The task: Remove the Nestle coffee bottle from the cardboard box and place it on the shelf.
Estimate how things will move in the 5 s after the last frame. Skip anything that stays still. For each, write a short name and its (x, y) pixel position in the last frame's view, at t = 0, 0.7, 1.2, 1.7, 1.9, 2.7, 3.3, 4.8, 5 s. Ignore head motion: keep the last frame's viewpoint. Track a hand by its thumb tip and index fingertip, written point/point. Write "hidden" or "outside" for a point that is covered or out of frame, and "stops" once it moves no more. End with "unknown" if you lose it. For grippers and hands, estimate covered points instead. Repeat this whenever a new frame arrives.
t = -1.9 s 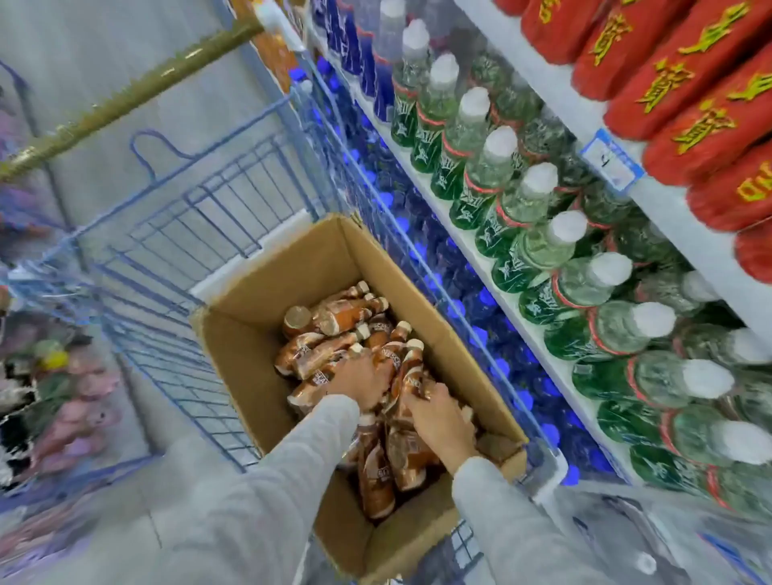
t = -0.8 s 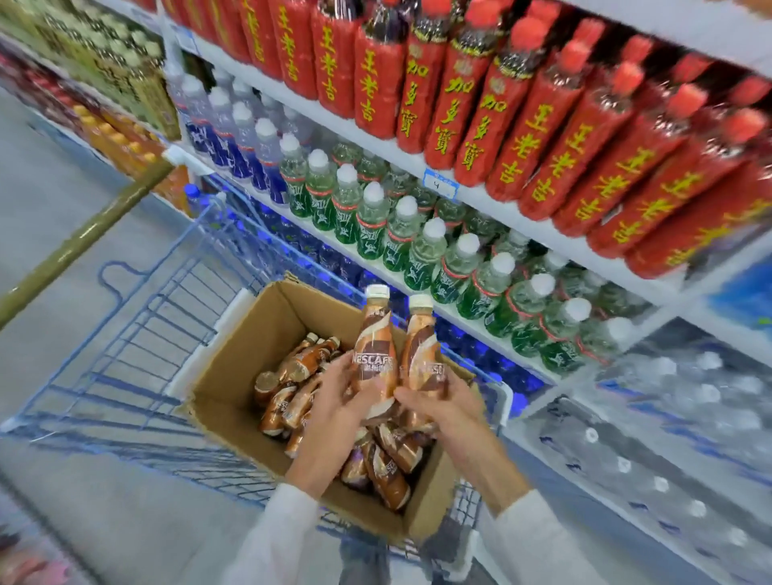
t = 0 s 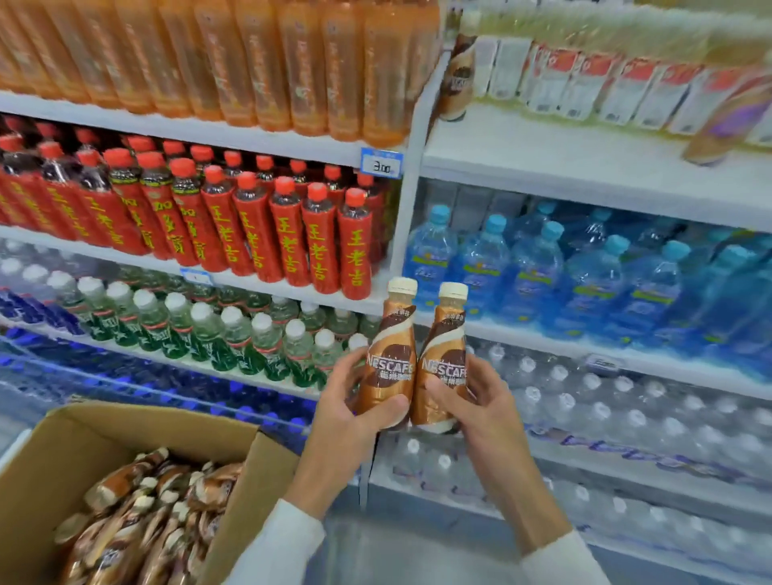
brown Nescafe coffee bottle: (390, 353) (547, 275) (525, 122) (509, 93) (504, 98) (499, 85) (490, 76) stops
brown Nescafe coffee bottle: (442, 357) (606, 283) (577, 125) (548, 94) (546, 95) (535, 87) (522, 79) stops
left hand: (415, 404)/(386, 350) (555, 325)/(524, 279) (534, 162)/(513, 130) (513, 130)/(496, 92) (510, 140)/(492, 98) (504, 118)/(482, 103) (491, 108)/(474, 101) (500, 121)/(479, 109) (494, 146)/(474, 131)
right hand: (434, 388)/(447, 355) (578, 315)/(582, 289) (552, 152)/(570, 134) (527, 123)/(550, 99) (523, 130)/(547, 101) (512, 124)/(528, 114) (503, 117)/(518, 104) (521, 137)/(537, 124) (542, 159)/(554, 145)

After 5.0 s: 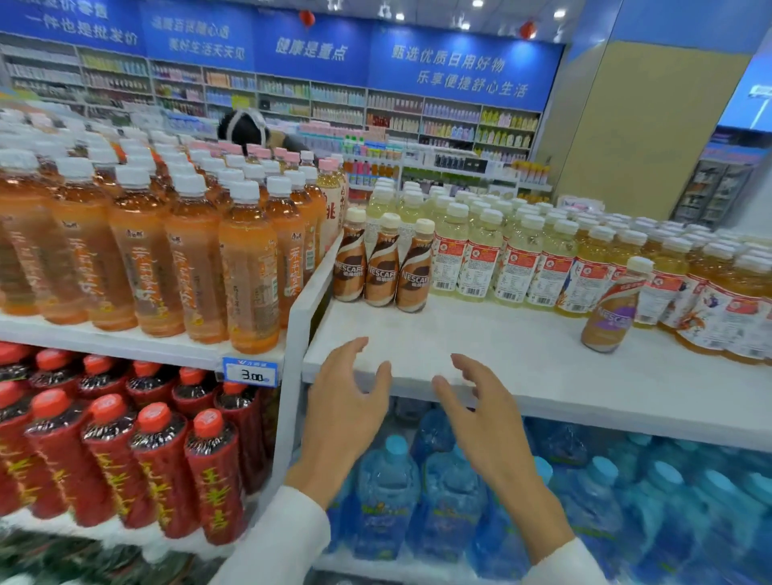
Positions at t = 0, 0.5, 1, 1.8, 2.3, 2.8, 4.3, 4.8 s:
left hand: (385, 365)/(363, 339) outside unknown
right hand: (440, 383)/(454, 356) outside outside outside outside outside outside outside

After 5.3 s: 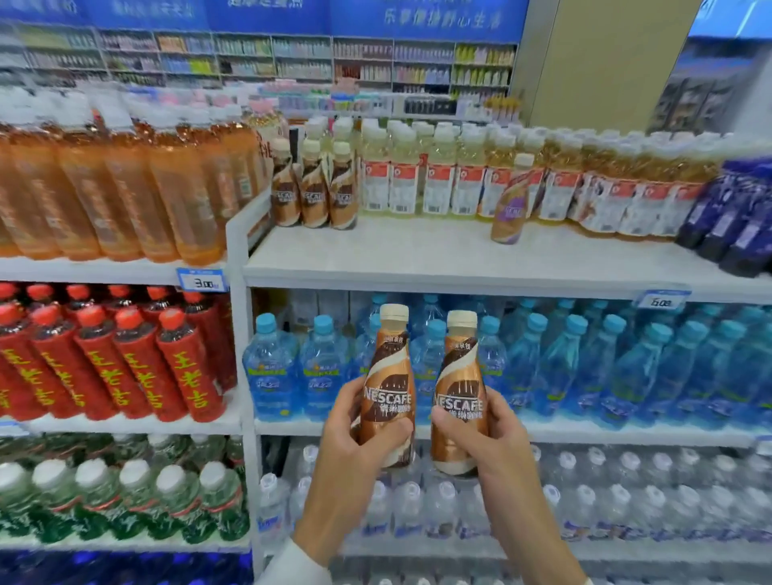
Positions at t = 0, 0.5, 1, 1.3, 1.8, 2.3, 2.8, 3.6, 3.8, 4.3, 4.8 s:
brown Nescafe coffee bottle: (388, 386) (372, 223) (372, 210) (374, 206) (375, 206) (375, 192) (373, 188) (370, 186) (371, 186) (368, 185) (362, 183)
brown Nescafe coffee bottle: (460, 392) (420, 224) (412, 214) (410, 211) (409, 209) (404, 196) (400, 192) (399, 190) (399, 190) (397, 190) (389, 185)
left hand: (411, 427)/(391, 383) (387, 258)/(372, 231) (383, 246)/(364, 212) (389, 246)/(363, 219) (389, 246)/(361, 224) (389, 224)/(364, 216) (384, 219)/(365, 215) (381, 218)/(362, 213) (380, 217)/(361, 213) (378, 215)/(362, 213) (346, 254)/(335, 246)
right hand: (426, 424)/(447, 397) (399, 248)/(420, 230) (395, 241)/(413, 216) (390, 248)/(417, 225) (396, 245)/(418, 226) (388, 226)/(415, 211) (386, 221)/(411, 206) (385, 218)/(410, 202) (386, 217)/(410, 202) (391, 221)/(410, 209) (423, 259)/(424, 249)

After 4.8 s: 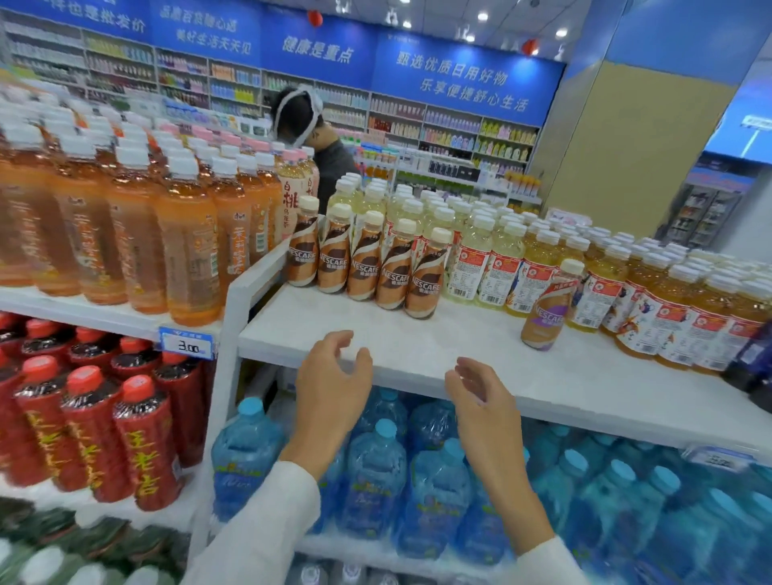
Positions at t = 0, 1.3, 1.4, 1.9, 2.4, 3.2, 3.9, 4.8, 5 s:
right hand: (454, 370)/(456, 355) outside outside outside outside outside outside unknown

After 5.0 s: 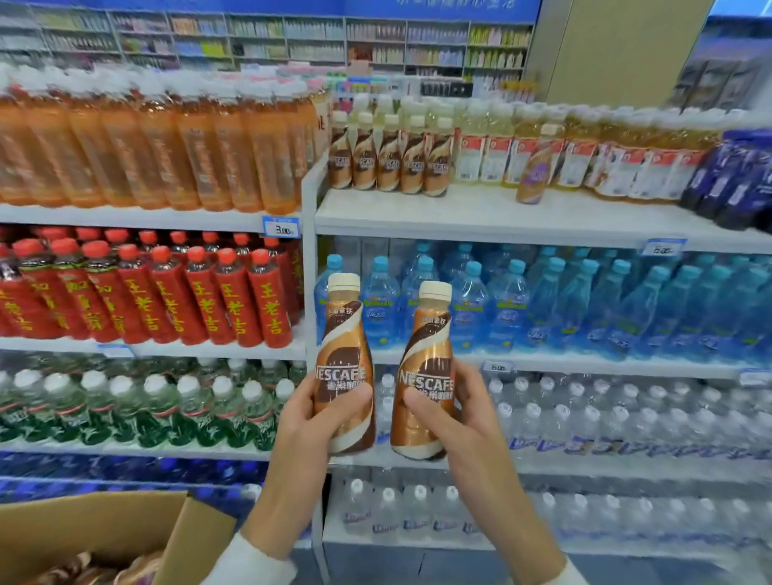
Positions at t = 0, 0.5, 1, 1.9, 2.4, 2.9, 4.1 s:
brown Nescafe coffee bottle: (344, 364) (362, 250) (341, 169) (355, 163) (344, 158) (338, 152) (338, 152)
brown Nescafe coffee bottle: (425, 370) (417, 261) (383, 180) (384, 169) (370, 162) (363, 158) (363, 156)
left hand: (374, 402)/(370, 374) (383, 271)/(373, 257) (356, 195)/(348, 182) (367, 196)/(348, 170) (353, 185)/(331, 174) (348, 180)/(327, 174) (348, 181)/(325, 173)
right hand: (410, 401)/(424, 363) (402, 276)/(415, 254) (371, 199)/(389, 180) (374, 200)/(390, 174) (362, 190)/(378, 171) (356, 184)/(374, 168) (355, 184)/(373, 169)

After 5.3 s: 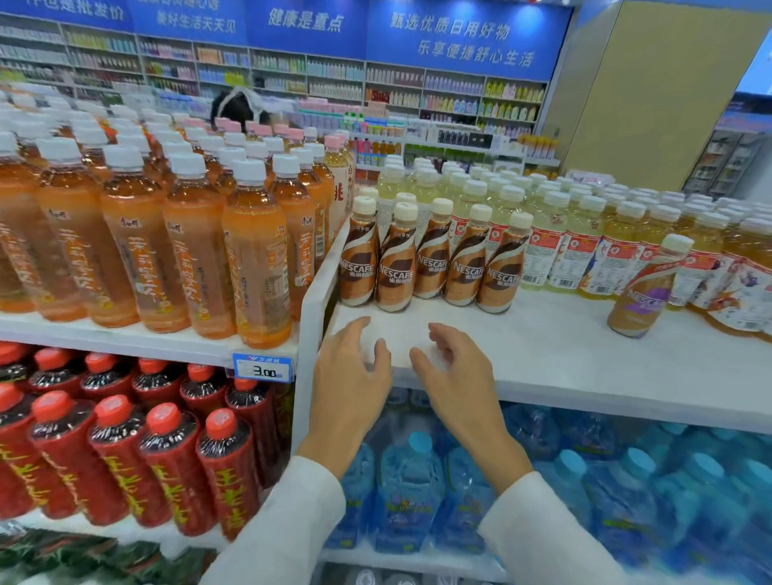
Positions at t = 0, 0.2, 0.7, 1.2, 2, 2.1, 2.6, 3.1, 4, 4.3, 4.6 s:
left hand: (381, 340)/(367, 316) (378, 390)/(366, 359) outside unknown
right hand: (417, 352)/(431, 325) (432, 404)/(445, 369) outside outside outside outside outside outside outside outside outside

